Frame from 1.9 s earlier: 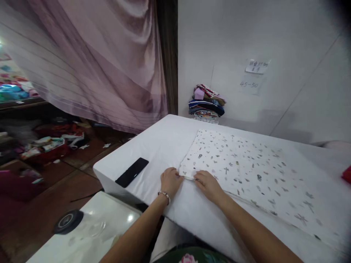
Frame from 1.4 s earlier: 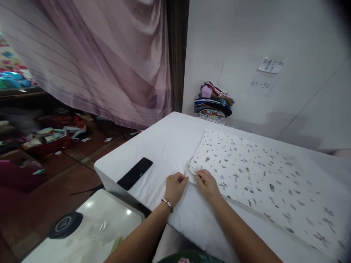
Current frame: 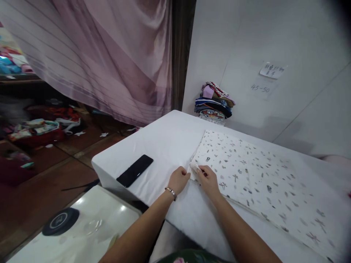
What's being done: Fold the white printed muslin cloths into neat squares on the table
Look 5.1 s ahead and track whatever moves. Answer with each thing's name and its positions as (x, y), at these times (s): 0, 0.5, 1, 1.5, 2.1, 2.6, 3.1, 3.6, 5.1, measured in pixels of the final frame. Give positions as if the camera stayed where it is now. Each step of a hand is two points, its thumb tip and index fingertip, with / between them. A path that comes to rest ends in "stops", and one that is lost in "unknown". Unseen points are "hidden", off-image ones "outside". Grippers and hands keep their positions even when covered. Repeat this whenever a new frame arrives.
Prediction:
left hand: (189, 174)/(186, 176) (192, 169)/(187, 174) (193, 170)/(189, 167) (194, 173)/(190, 167) (192, 174)/(188, 167) (192, 172)/(189, 167) (192, 170)/(189, 165) (192, 172)/(190, 165) (191, 170)/(186, 163)
right hand: (200, 169)/(196, 168) (194, 176)/(191, 172) (196, 174)/(191, 172) (194, 173)/(193, 170) (193, 174)/(191, 171) (197, 173)/(192, 171) (194, 176)/(191, 170) (197, 172)/(193, 169) (195, 174)/(188, 170)

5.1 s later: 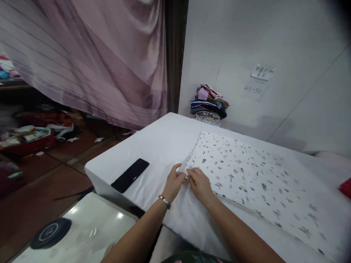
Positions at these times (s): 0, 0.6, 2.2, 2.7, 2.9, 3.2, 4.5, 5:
white printed muslin cloth: (248, 172) (244, 168) (236, 166) (234, 172) (247, 174) (251, 175) (246, 176) (247, 176)
right hand: (191, 176)/(184, 172) (223, 192)/(214, 182) (344, 242)/outside (349, 262)/outside outside (292, 235)/(283, 230) (284, 231)/(276, 227) (285, 225)/(280, 226)

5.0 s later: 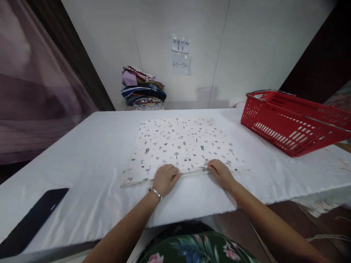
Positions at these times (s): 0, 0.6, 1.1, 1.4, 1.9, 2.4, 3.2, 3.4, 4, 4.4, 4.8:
left hand: (181, 173)/(179, 174) (183, 172)/(187, 172) (187, 175)/(187, 176) (186, 169)/(185, 171) (186, 173)/(189, 174) (195, 171)/(198, 174) (196, 174)/(196, 175) (196, 177)/(196, 175) (195, 175)/(195, 177) (184, 175)/(186, 176) (167, 178)/(170, 179)
right hand: (210, 167)/(208, 169) (209, 170)/(206, 170) (210, 170)/(206, 170) (208, 172)/(205, 168) (209, 167)/(205, 165) (210, 166)/(208, 168) (210, 170)/(207, 170) (211, 171)/(208, 172) (206, 173)/(201, 168) (206, 174)/(202, 172) (206, 174)/(203, 173)

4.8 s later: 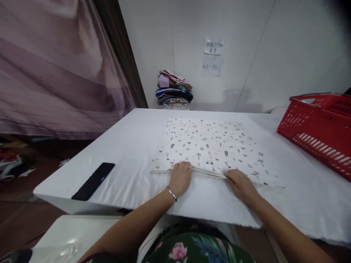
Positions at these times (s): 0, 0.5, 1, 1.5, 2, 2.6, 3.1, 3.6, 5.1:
white printed muslin cloth: (208, 147) (208, 147) (207, 145) (205, 145) (202, 145) (203, 145) (205, 143) (206, 144) (204, 147)
left hand: (189, 173)/(191, 174) (183, 176)/(186, 176) (183, 172)/(185, 173) (180, 173)/(186, 170) (174, 173)/(186, 168) (165, 170)/(177, 164) (154, 166)/(163, 161) (152, 169)/(160, 164) (160, 174)/(161, 172)
right hand: (228, 178)/(225, 176) (225, 180)/(221, 175) (210, 175)/(205, 172) (209, 175)/(204, 173) (199, 174)/(196, 171) (194, 177)/(193, 175) (190, 172)/(183, 169) (183, 172)/(180, 172) (172, 177)/(168, 176)

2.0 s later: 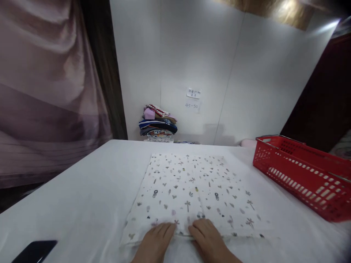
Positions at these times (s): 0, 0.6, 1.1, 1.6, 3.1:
left hand: (159, 241)/(176, 227) (147, 237)/(164, 223) (132, 234)/(145, 223) (127, 241)/(140, 229) (139, 250)/(141, 245)
right hand: (193, 237)/(190, 232) (187, 245)/(186, 239) (182, 236)/(173, 231) (173, 238)/(168, 237) (156, 249)/(150, 248)

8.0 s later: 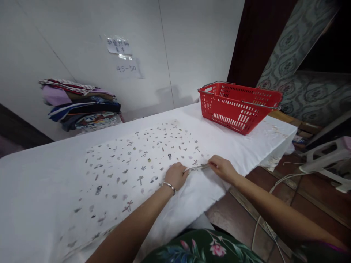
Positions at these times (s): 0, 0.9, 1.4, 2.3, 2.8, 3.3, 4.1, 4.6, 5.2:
right hand: (209, 164)/(207, 163) (202, 169)/(201, 170) (202, 169)/(203, 171) (201, 168)/(201, 169) (201, 168)/(201, 169) (199, 170)/(201, 169) (202, 169)/(204, 171) (204, 171)/(204, 173) (205, 170)/(206, 173)

